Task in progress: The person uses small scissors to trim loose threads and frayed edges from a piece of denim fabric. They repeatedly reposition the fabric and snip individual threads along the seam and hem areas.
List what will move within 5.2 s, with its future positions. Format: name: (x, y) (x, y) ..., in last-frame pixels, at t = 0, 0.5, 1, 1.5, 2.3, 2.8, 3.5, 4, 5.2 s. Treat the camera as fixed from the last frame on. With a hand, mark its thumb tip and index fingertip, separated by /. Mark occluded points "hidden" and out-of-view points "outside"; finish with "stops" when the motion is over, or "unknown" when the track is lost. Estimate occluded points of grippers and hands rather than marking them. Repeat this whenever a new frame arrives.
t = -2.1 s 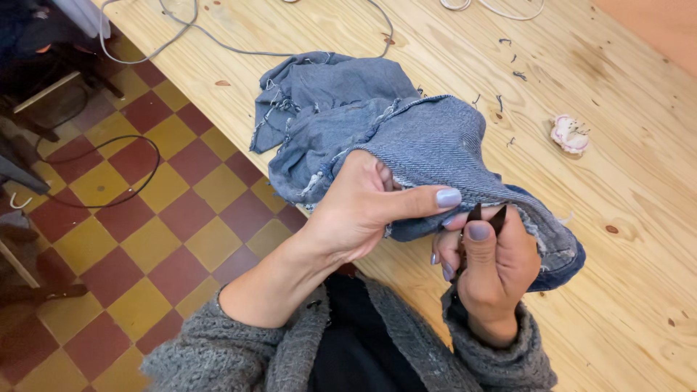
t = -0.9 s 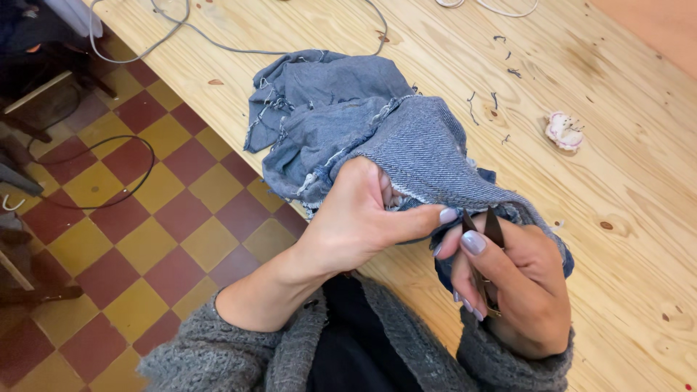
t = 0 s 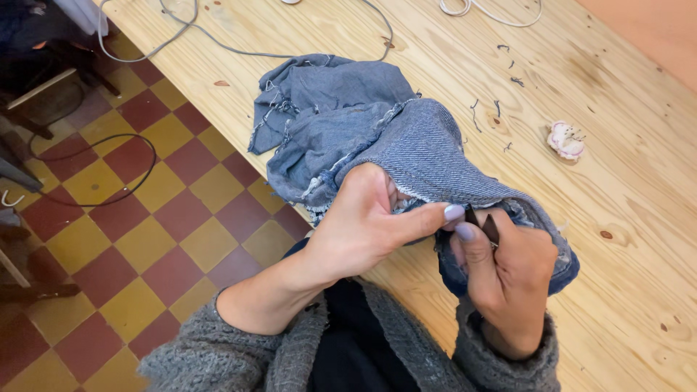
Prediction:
frayed blue denim garment: (403, 156) (407, 156) (408, 156) (407, 154) (405, 154) (406, 157) (403, 154) (409, 148) (430, 126)
small dark thread snips: (484, 237) (492, 230) (492, 231) (490, 226) (480, 232) (502, 258) (490, 250) (476, 240) (443, 203)
left hand: (458, 211)/(369, 210) (463, 212)/(374, 203) (471, 207)/(446, 226) (466, 202)/(446, 228) (456, 189)/(372, 204) (471, 196)/(440, 233) (455, 192)/(374, 207) (395, 177)/(422, 211) (403, 185)/(399, 201)
right hand: (466, 222)/(465, 246) (473, 219)/(472, 241) (477, 224)/(458, 242) (474, 217)/(456, 228) (475, 216)/(470, 225) (487, 237)/(450, 249) (473, 230)/(444, 245) (451, 217)/(424, 247) (418, 202)/(431, 249)

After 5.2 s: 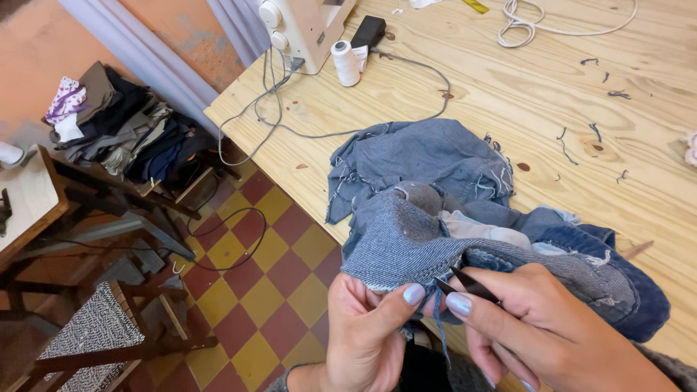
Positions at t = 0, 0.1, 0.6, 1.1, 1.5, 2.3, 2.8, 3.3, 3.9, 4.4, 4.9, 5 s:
frayed blue denim garment: (449, 223) (448, 224) (446, 224) (444, 224) (443, 226) (433, 223) (430, 233) (427, 242) (427, 243) (427, 242) (422, 238) (419, 238)
small dark thread snips: (481, 298) (480, 298) (483, 302) (480, 299) (481, 300) (509, 291) (493, 335) (531, 305) (644, 286) (523, 307) (502, 295) (498, 292)
left hand: (425, 287)/(427, 302) (425, 289)/(427, 306) (424, 285)/(425, 289) (423, 285)/(421, 280) (425, 284)/(393, 313) (411, 268)/(363, 309) (436, 280)/(414, 294) (449, 288)/(422, 308) (454, 289)/(429, 298) (448, 284)/(433, 294) (443, 281)/(390, 305) (439, 282)/(429, 294)
right hand: (448, 301)/(476, 351) (449, 303)/(472, 349) (453, 308)/(473, 346) (454, 307)/(473, 349) (453, 305)/(480, 356) (437, 277)/(463, 232) (442, 314)/(443, 303) (461, 283)/(487, 270) (563, 238)/(617, 259) (469, 276)/(488, 272) (475, 299)/(478, 310) (472, 300)/(472, 311)

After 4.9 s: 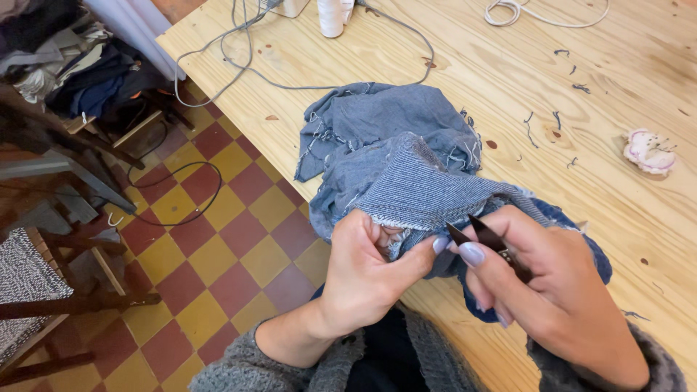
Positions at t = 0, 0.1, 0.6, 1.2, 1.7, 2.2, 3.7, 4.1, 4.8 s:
small dark thread snips: (495, 250) (491, 248) (489, 256) (487, 251) (488, 256) (484, 253) hidden (530, 247) (544, 270)
left hand: (441, 234)/(385, 255) (439, 234)/(427, 245) (440, 237)/(404, 260) (432, 236)/(402, 256) (435, 234)/(400, 253) (433, 233)/(403, 253) (426, 241)/(437, 239) (444, 243)/(447, 229) (448, 245)/(452, 234)
right hand: (469, 253)/(469, 264) (465, 254)/(462, 265) (464, 263)/(466, 281) (461, 259)/(473, 285) (468, 249)/(469, 254) (461, 260)/(456, 271) (452, 260)/(455, 249) (523, 239)/(520, 239) (488, 238)/(506, 234)

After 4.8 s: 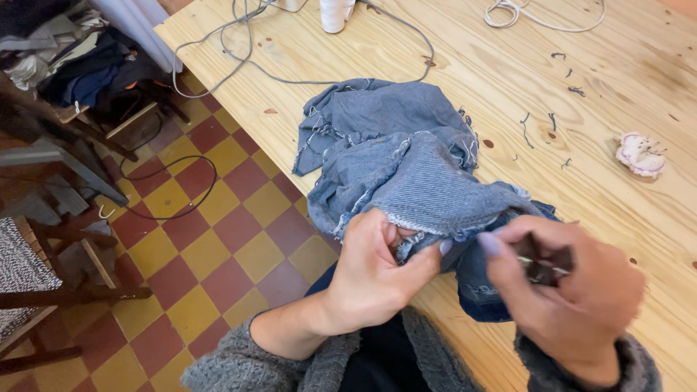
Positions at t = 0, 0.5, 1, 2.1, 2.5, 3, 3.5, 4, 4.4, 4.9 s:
small dark thread snips: (542, 265) (493, 256) (477, 252) (488, 255) (484, 255) (490, 256) (491, 257) (481, 248) (542, 271) (497, 272)
left hand: (450, 239)/(454, 227) (442, 232)/(443, 256) (443, 227)/(432, 256) (435, 228)/(443, 251) (436, 228)/(446, 235) (440, 232)/(445, 247) (441, 230)/(446, 250) (441, 231)/(457, 228) (455, 249)/(397, 261) (451, 241)/(459, 261)
right hand: (488, 233)/(506, 230) (468, 259)/(451, 273) (456, 250)/(448, 255) (472, 250)/(450, 265) (467, 250)/(453, 245) (474, 249)/(454, 259) (476, 250)/(452, 263) (469, 249)/(468, 236) (538, 254)/(503, 260) (480, 260)/(454, 279)

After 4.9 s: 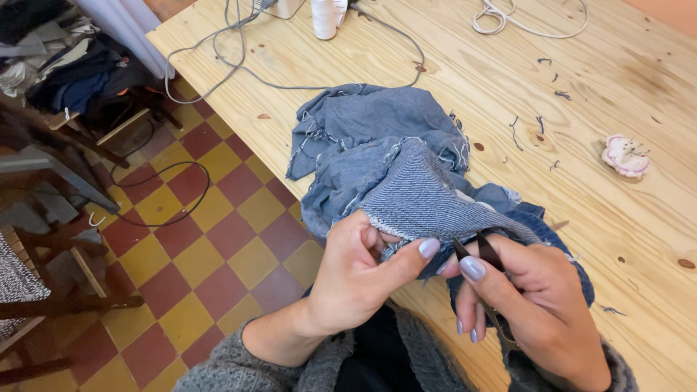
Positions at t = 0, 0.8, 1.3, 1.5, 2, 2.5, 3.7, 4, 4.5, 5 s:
small dark thread snips: (486, 272) (472, 259) (491, 259) (553, 258) (489, 274) (488, 274) (481, 258) stops
left hand: (440, 242)/(448, 262) (434, 233)/(430, 259) (440, 240)/(392, 264) (438, 240)/(403, 256) (446, 241)/(435, 239) (439, 243)/(421, 243) (442, 237)/(412, 242) (440, 235)/(417, 246) (439, 236)/(426, 237) (443, 236)/(431, 251)
right hand: (469, 261)/(445, 280) (458, 252)/(449, 265) (480, 249)/(464, 248) (562, 246)/(529, 253) (472, 259)/(446, 278) (474, 259)/(448, 280) (470, 254)/(464, 257) (468, 252)/(457, 256) (468, 253)/(444, 262) (472, 253)/(451, 264)

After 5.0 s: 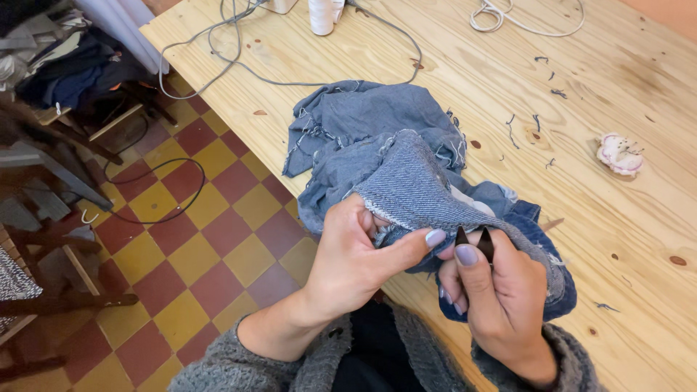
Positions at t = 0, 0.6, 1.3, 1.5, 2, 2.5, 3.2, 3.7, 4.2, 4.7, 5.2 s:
small dark thread snips: (475, 255) (456, 276) (468, 279) (469, 279) (468, 280) (459, 274) (460, 276) (457, 275) (462, 270) (458, 277) (459, 276)
left hand: (441, 230)/(429, 244) (430, 231)/(391, 241) (431, 232)/(400, 244) (429, 232)/(395, 244) (429, 232)/(391, 247) (434, 232)/(416, 262) (426, 231)/(403, 245) (423, 233)/(406, 254) (430, 235)/(409, 249) (427, 231)/(415, 254) (426, 233)/(398, 259)
right hand: (469, 246)/(448, 257) (462, 247)/(458, 289) (482, 241)/(454, 296) (482, 241)/(455, 298) (483, 242)/(457, 294) (479, 250)/(445, 289) (475, 242)/(448, 297) (475, 246)/(442, 296) (467, 247)/(455, 289) (471, 247)/(448, 300) (473, 244)/(449, 297)

